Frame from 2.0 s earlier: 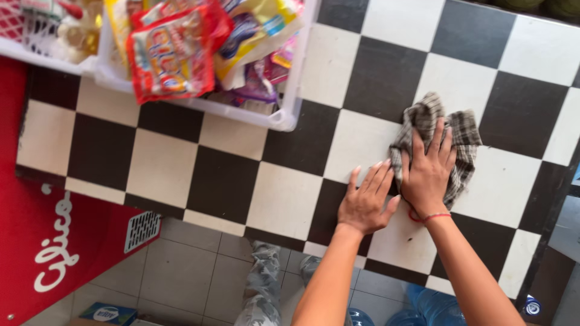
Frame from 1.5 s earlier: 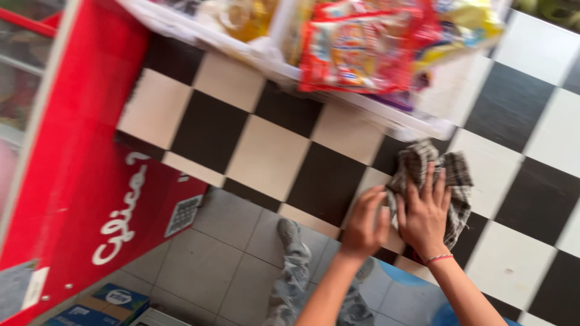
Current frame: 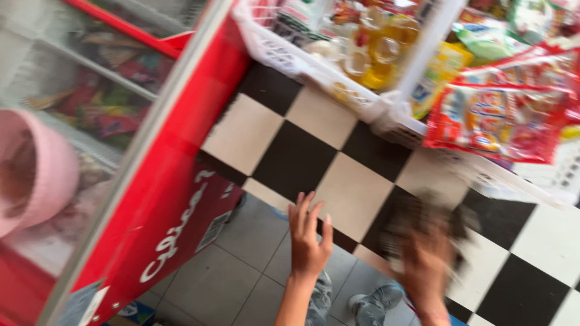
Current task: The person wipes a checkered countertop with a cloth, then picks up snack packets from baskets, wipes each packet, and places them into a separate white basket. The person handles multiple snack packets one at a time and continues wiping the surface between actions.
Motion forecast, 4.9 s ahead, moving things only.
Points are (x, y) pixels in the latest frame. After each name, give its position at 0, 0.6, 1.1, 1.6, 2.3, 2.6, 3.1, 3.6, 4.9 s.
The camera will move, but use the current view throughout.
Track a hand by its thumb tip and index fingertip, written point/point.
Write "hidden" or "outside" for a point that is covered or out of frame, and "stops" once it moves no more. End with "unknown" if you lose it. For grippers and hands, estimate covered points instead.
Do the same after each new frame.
gray plaid cloth: (426, 234) (446, 261) outside outside outside outside outside outside outside
left hand: (328, 215)/(322, 201) (426, 268)/(400, 236) outside/(519, 302) outside outside outside outside outside outside
right hand: (404, 246)/(410, 230) (417, 270)/(425, 247) outside outside outside outside outside outside outside

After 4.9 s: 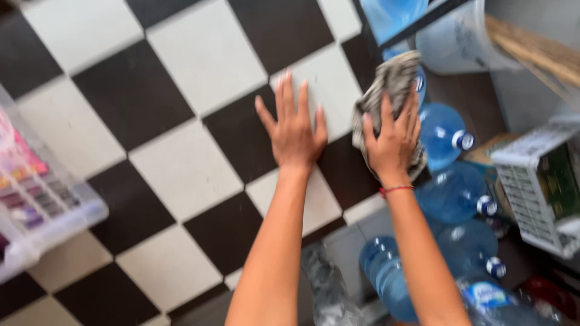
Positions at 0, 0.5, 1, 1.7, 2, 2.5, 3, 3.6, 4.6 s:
gray plaid cloth: (391, 113) (328, 211) (236, 252) (254, 257) (161, 289) (102, 324) outside (131, 300) (224, 265)
left hand: (319, 107)/(305, 81) (261, 260)/(263, 251) (156, 302)/(139, 294) (167, 303)/(153, 289) outside/(101, 324) outside outside outside (160, 304)/(152, 287)
right hand: (363, 117)/(381, 90) (297, 217)/(312, 194) (227, 278)/(225, 265) (228, 253)/(239, 235) (154, 306)/(150, 285) outside/(84, 311) outside (105, 298)/(106, 278) (202, 283)/(200, 259)

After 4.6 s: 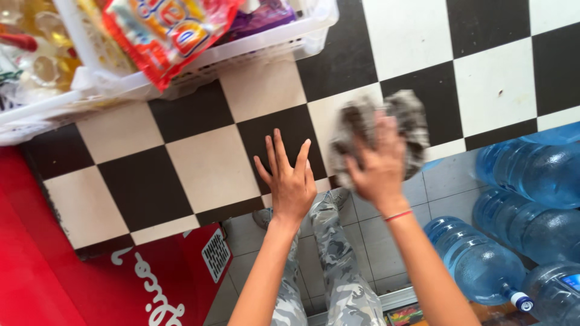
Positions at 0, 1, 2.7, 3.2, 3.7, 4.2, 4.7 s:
gray plaid cloth: (381, 138) outside (250, 121) (245, 138) hidden hidden hidden
left hand: (307, 164)/(307, 140) (359, 65)/(351, 36) (241, 171)/(217, 155) (283, 175)/(267, 164) (384, 283)/(379, 265) outside outside
right hand: (347, 156)/(353, 128) outside (225, 163)/(197, 131) (436, 312)/(430, 312) outside outside outside

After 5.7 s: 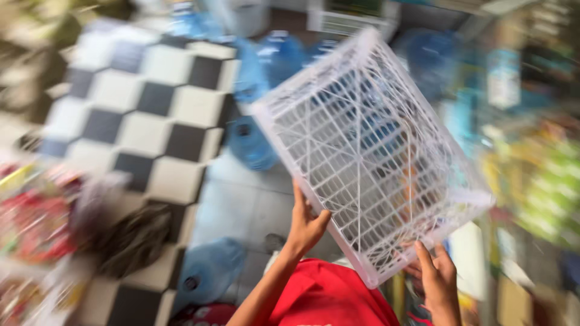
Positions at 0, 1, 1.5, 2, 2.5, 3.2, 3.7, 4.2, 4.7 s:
gray plaid cloth: (134, 240) (134, 240) (134, 240) (134, 240) (127, 246) (71, 269) (84, 251) (105, 253) (12, 288)
white plastic basket: (372, 158) (103, 124) (42, 102) (43, 127) stops
red Daia packet: (34, 231) (34, 231) (34, 231) (34, 231) (34, 231) (77, 214) (122, 277) (107, 299) (54, 268)
left hand: (327, 212)/(298, 176) (165, 195)/(142, 193) (130, 183)/(135, 186) (133, 208)/(140, 211) (81, 284)/(76, 309) (44, 322)/(29, 324) outside/(78, 304) outside outside/(10, 282)
right hand: (419, 249)/(419, 238) (203, 154)/(205, 158) (172, 126)/(178, 135) (178, 140)/(191, 149) (127, 206)/(134, 207) (27, 243)/(37, 237) (70, 260)/(65, 237) (114, 251)/(96, 251) (54, 291)/(22, 277)

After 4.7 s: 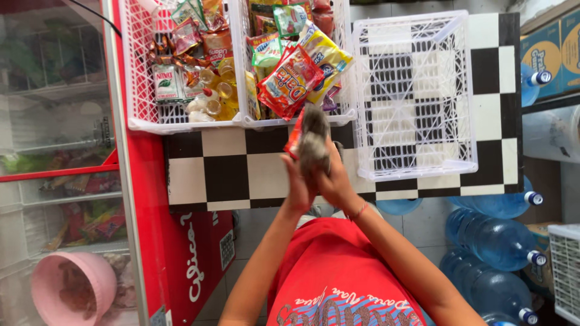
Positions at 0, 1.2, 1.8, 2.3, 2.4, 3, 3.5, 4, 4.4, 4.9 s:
gray plaid cloth: (314, 140) (365, 161) (351, 158) (351, 159) (358, 153) (358, 152) (362, 149) (334, 146) (328, 148) (323, 161)
red Daia packet: (295, 138) (358, 178) (361, 161) (331, 156) (339, 162) (337, 168) (332, 177) (328, 148) (306, 158) (301, 168)
left hand: (282, 156)/(316, 136) (358, 166)/(328, 158) (376, 194)/(357, 147) (347, 187)/(355, 165) (357, 186)/(356, 169) (348, 186)/(352, 164) (334, 175)/(323, 165) (339, 180)/(327, 159) (325, 186)/(311, 156) (319, 192)/(313, 167)
right hand: (320, 166)/(323, 143) (372, 161)/(352, 166) (364, 184)/(353, 181) (369, 189)/(354, 170) (371, 178)/(359, 163) (372, 186)/(361, 164) (376, 161)/(366, 168) (346, 178)/(335, 177) (332, 178)/(320, 172) (323, 188)/(316, 181)

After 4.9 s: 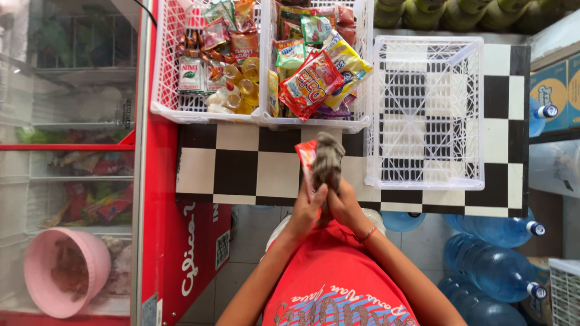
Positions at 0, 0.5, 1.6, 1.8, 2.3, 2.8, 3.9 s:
gray plaid cloth: (328, 163) (325, 162) (318, 173) (324, 169) (304, 172) stops
red Daia packet: (307, 163) (300, 167) (260, 144) (283, 157) (346, 155) (417, 135) (428, 91)
left hand: (323, 187)/(318, 164) (306, 179)/(313, 163) (239, 153)/(257, 140) (262, 158)/(274, 150) (340, 163)/(340, 151) (387, 145)/(388, 141) (399, 93)/(395, 95)
right hand: (326, 185)/(320, 179) (317, 184)/(311, 174) (311, 181)/(309, 172) (313, 186)/(316, 166) (364, 172)/(363, 163) (443, 145)/(445, 135) (460, 62)/(437, 61)

